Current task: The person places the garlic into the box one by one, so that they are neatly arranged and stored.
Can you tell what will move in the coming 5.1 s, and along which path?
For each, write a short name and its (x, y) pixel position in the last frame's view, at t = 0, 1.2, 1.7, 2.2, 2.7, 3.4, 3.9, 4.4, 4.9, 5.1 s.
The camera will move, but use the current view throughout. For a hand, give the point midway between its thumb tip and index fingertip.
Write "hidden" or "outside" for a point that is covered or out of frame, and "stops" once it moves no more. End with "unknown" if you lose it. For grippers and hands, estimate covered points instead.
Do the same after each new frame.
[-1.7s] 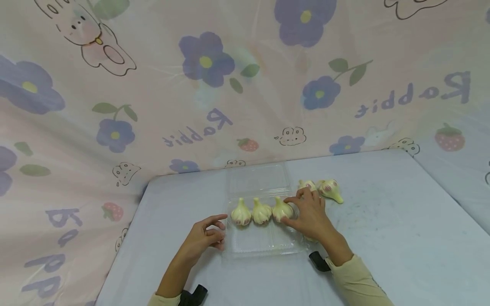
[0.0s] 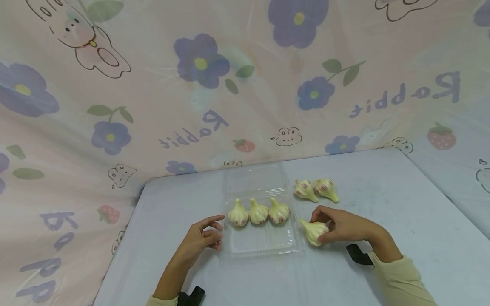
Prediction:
garlic bulb: (315, 232) (320, 224) (321, 225) (321, 226) (319, 225) (322, 207) (321, 204) (304, 203) (279, 211) (272, 214)
right hand: (319, 232) (323, 220) (324, 222) (326, 227) (324, 226) (329, 210) (328, 207) (310, 206) (286, 214) (277, 217)

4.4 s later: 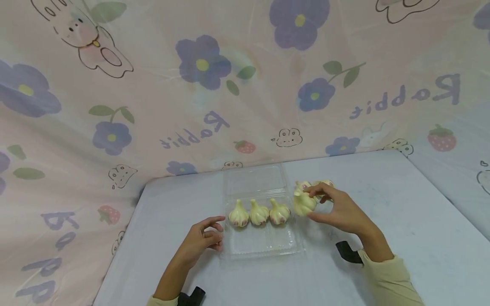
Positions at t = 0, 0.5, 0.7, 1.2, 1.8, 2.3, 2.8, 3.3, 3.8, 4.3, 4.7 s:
garlic bulb: (305, 203) (280, 211) (272, 214) (256, 218) (239, 236) stops
right hand: (311, 207) (286, 215) (278, 217) (260, 222) (243, 239) (242, 242) (241, 242) (273, 217) (331, 193) (338, 199) (338, 201)

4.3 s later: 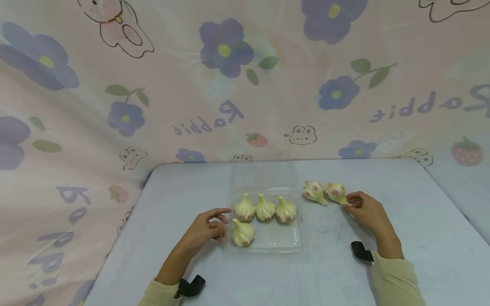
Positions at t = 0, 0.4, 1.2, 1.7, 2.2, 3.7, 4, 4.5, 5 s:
garlic bulb: (335, 192) (335, 193) (338, 190) (343, 193) (346, 204) (344, 200) (346, 197) (350, 192) (349, 192)
right hand: (348, 203) (348, 205) (355, 198) (360, 194) (358, 196) (351, 202) (352, 199) (357, 193) (356, 193)

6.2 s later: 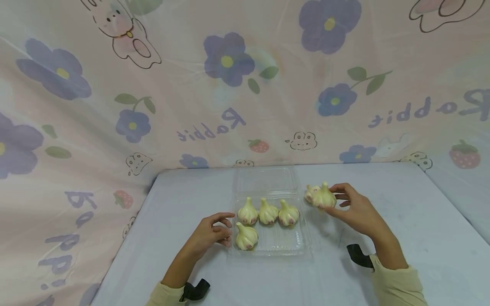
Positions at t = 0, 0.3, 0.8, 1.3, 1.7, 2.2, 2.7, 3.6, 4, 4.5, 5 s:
garlic bulb: (324, 198) (317, 201) (302, 208) (286, 217) (277, 225) (272, 233) stops
right hand: (330, 200) (324, 202) (306, 210) (289, 218) (279, 228) (274, 236) (273, 237) (275, 235) (286, 224) (324, 201) (337, 201)

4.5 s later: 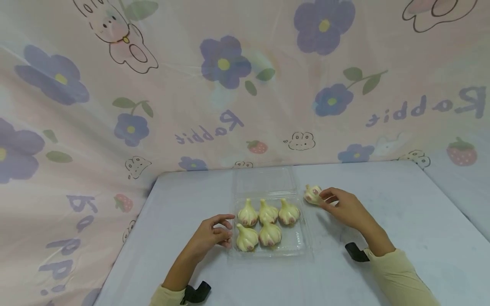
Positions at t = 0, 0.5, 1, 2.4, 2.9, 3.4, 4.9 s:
garlic bulb: (313, 195) (313, 195) (314, 195) (328, 202) (333, 219) (329, 218) (333, 211)
right hand: (323, 201) (336, 201) (327, 208) (341, 196) (337, 209) (332, 216) (339, 215)

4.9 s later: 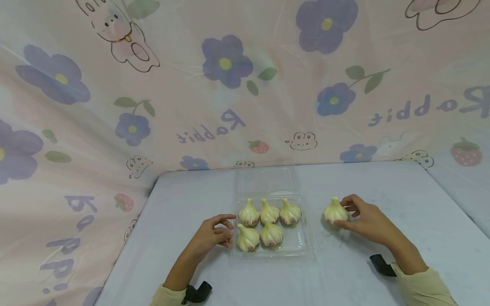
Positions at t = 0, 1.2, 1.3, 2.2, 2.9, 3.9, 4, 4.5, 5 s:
garlic bulb: (335, 212) (335, 209) (333, 209) (321, 215) (304, 222) (294, 232) (294, 236) stops
left hand: (236, 226) (236, 226) (236, 226) (236, 226) (236, 226) (236, 226) (236, 226) (234, 218) (232, 186)
right hand: (341, 215) (341, 211) (340, 211) (326, 214) (308, 221) (296, 234) (296, 236) (299, 235) (309, 232)

